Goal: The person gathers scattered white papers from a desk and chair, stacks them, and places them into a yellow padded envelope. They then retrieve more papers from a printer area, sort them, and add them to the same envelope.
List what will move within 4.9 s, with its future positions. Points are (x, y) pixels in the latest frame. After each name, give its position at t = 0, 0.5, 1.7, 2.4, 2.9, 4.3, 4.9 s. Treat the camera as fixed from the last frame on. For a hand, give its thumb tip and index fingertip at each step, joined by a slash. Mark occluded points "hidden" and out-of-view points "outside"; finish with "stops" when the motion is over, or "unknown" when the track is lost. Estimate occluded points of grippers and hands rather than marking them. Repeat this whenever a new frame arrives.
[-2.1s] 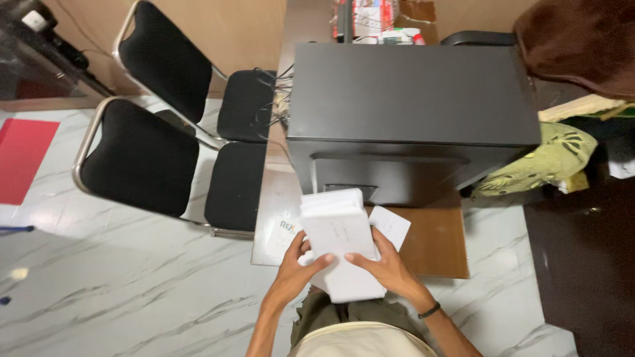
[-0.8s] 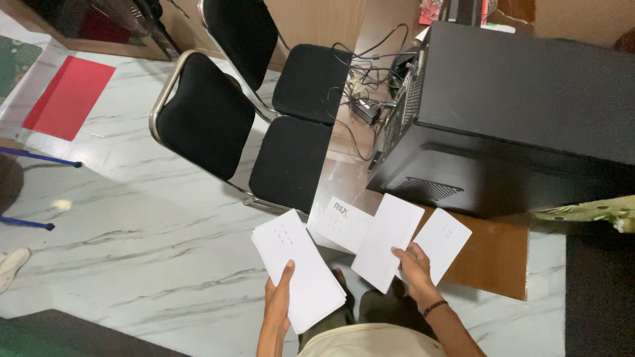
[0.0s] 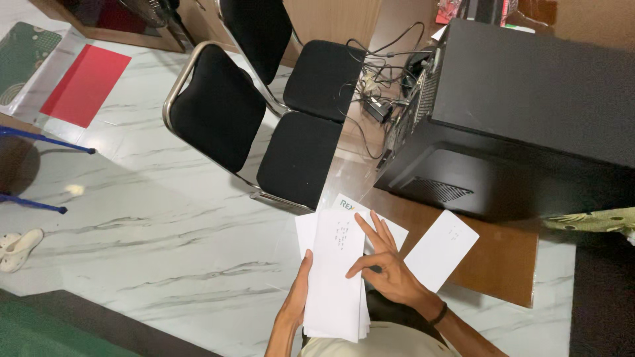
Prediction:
stack of white envelopes: (334, 274) (301, 269) (345, 262) (365, 260) (436, 221) (465, 279) outside
white envelope with REX logo: (375, 224) (362, 230) (343, 262) hidden hidden hidden hidden
white envelope with handwriting: (440, 252) (440, 252) (440, 265) (355, 258) hidden hidden hidden
left hand: (307, 253)/(331, 255) (300, 261)/(301, 258) (347, 252)/(344, 252) (372, 253)/(367, 248) (425, 239)/(415, 205) (482, 261)/(470, 242) outside/(618, 320)
right hand: (361, 272)/(348, 278) (355, 239)/(381, 193) (432, 268)/(426, 264) (386, 276)/(425, 237) (423, 221)/(424, 207) (485, 269)/(475, 258) outside/(633, 352)

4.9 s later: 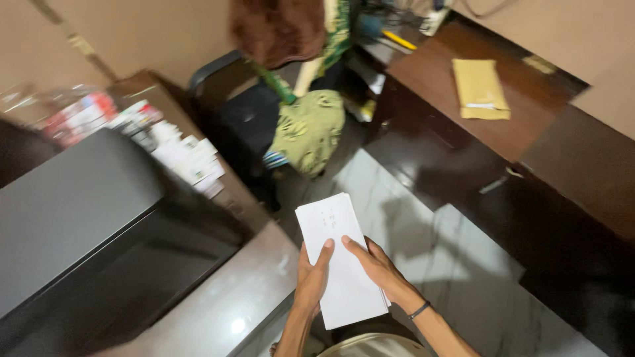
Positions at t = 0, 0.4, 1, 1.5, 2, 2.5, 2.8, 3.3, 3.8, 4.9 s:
stack of white envelopes: (340, 261) (408, 222) (465, 156) (523, 149) (536, 123) stops
yellow padded envelope: (480, 89) (480, 89) (480, 89) (480, 89) (485, 93) (483, 92) (485, 91) (490, 88) (492, 88) (512, 59)
thin bunch of white envelopes: hidden hidden hidden hidden hidden hidden hidden hidden (540, 80) outside
left hand: (329, 242)/(321, 233) (401, 198)/(395, 195) (444, 114)/(440, 128) (492, 101)/(490, 92) (490, 117)/(501, 97) (478, 112)/(496, 97) (481, 108)/(498, 95) (488, 99)/(505, 88) (492, 97)/(509, 86) (508, 52)/(495, 41)
right hand: (346, 240)/(344, 241) (415, 215)/(416, 211) (471, 151)/(470, 162) (526, 142)/(528, 158) (536, 115)/(539, 130) (517, 127)/(563, 119) (513, 128)/(561, 123) (516, 129)/(567, 120) (484, 126)/(505, 128) (526, 67)/(528, 72)

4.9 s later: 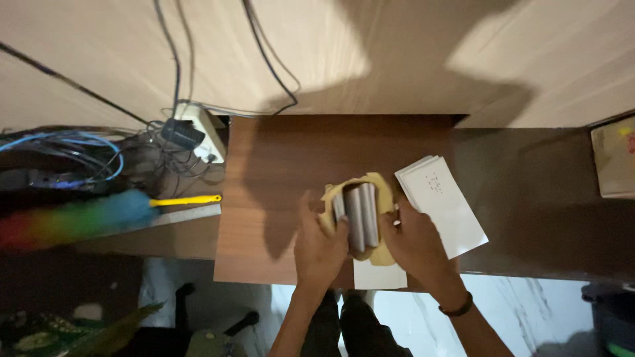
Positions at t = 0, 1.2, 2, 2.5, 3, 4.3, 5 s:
thin bunch of white envelopes: (380, 273) (380, 273) (455, 213) (468, 201) (468, 210) (215, 349) hidden
left hand: (344, 217)/(309, 189) (345, 217)/(317, 183) (349, 221)/(324, 190) (347, 218)/(322, 189) (350, 219)/(325, 190) (361, 209)/(331, 184) (357, 211)/(312, 187)
right hand: (383, 215)/(388, 202) (395, 237)/(404, 225) (453, 234)/(482, 217) (428, 230)/(467, 208) (453, 218)/(464, 207) (391, 194)/(394, 175) (381, 199)/(376, 203)

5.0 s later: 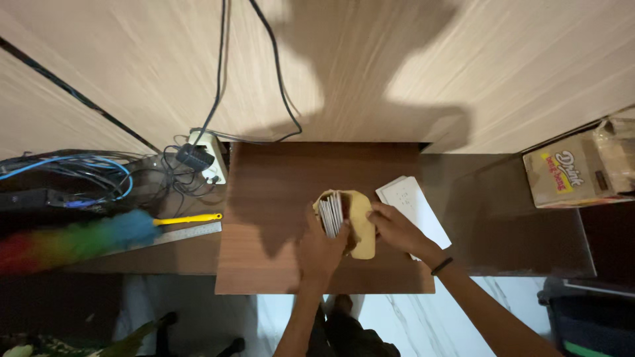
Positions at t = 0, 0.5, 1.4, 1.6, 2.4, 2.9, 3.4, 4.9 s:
thin bunch of white envelopes: hidden hidden (440, 210) (415, 230) (353, 216) hidden hidden hidden
thin bunch of white envelopes: hidden hidden hidden hidden hidden hidden (423, 211) (381, 232)
left hand: (349, 224)/(310, 205) (345, 225)/(309, 202) (361, 218)/(323, 198) (361, 218)/(326, 200) (347, 218)/(310, 199) (352, 226)/(306, 205) (345, 226)/(311, 204) (352, 222)/(320, 207)
right hand: (367, 213)/(363, 218) (399, 212)/(417, 200) (469, 222)/(470, 206) (431, 234)/(429, 195) (361, 163)/(369, 156) (402, 246)/(438, 220) (438, 227)/(439, 223) (401, 251)/(392, 219)

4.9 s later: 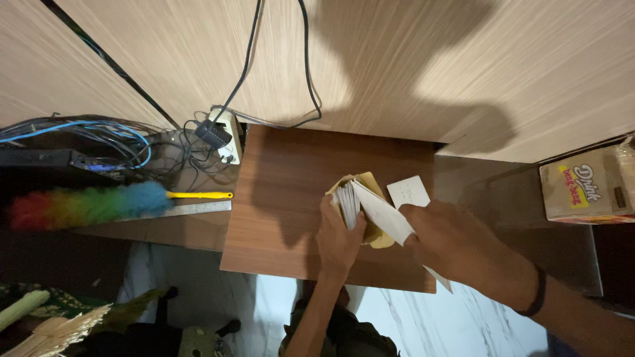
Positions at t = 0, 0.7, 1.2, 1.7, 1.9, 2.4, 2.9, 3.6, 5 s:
stack of white envelopes: (409, 193) (409, 193) (409, 193) (409, 193) (409, 193) (409, 193) (409, 193) (409, 193) (467, 221)
thin bunch of white envelopes: (391, 222) (367, 209) hidden hidden hidden hidden hidden hidden hidden
thin bunch of white envelopes: hidden hidden hidden hidden (431, 211) (422, 234) (395, 219) (360, 208) hidden
right hand: (409, 242)/(403, 211) (355, 185)/(371, 185) (405, 221)/(436, 207) (411, 224)/(430, 216) (434, 227)/(445, 213) (433, 239)/(430, 208) (393, 207)/(397, 197) (364, 200)/(368, 199) (487, 242)/(488, 228)

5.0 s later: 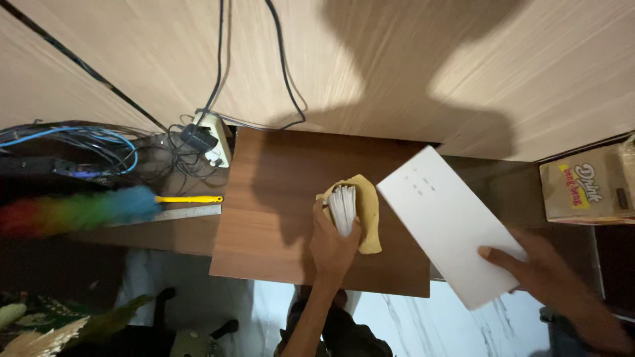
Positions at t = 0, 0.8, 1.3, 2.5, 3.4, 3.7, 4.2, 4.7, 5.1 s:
stack of white envelopes: (451, 227) (367, 224) (351, 214) hidden hidden hidden hidden hidden hidden
yellow padded envelope: (351, 214) (344, 214) (345, 213) (348, 218) (372, 226) (370, 249) (320, 284) (174, 300) (190, 303)
left hand: (357, 219)/(319, 196) (361, 219)/(319, 195) (356, 217)/(313, 197) (331, 192)/(317, 170) (329, 207)/(335, 197) (347, 222)/(349, 211) (283, 275)/(280, 264) (200, 315)/(174, 323) (217, 321)/(162, 306)
right hand: (478, 245)/(481, 230) (392, 208)/(402, 210) (367, 210)/(378, 208) (322, 253)/(316, 246) (383, 225)/(378, 223) (382, 219)/(369, 224) (307, 251)/(303, 250) (219, 343)/(215, 294) (220, 289)/(219, 295)

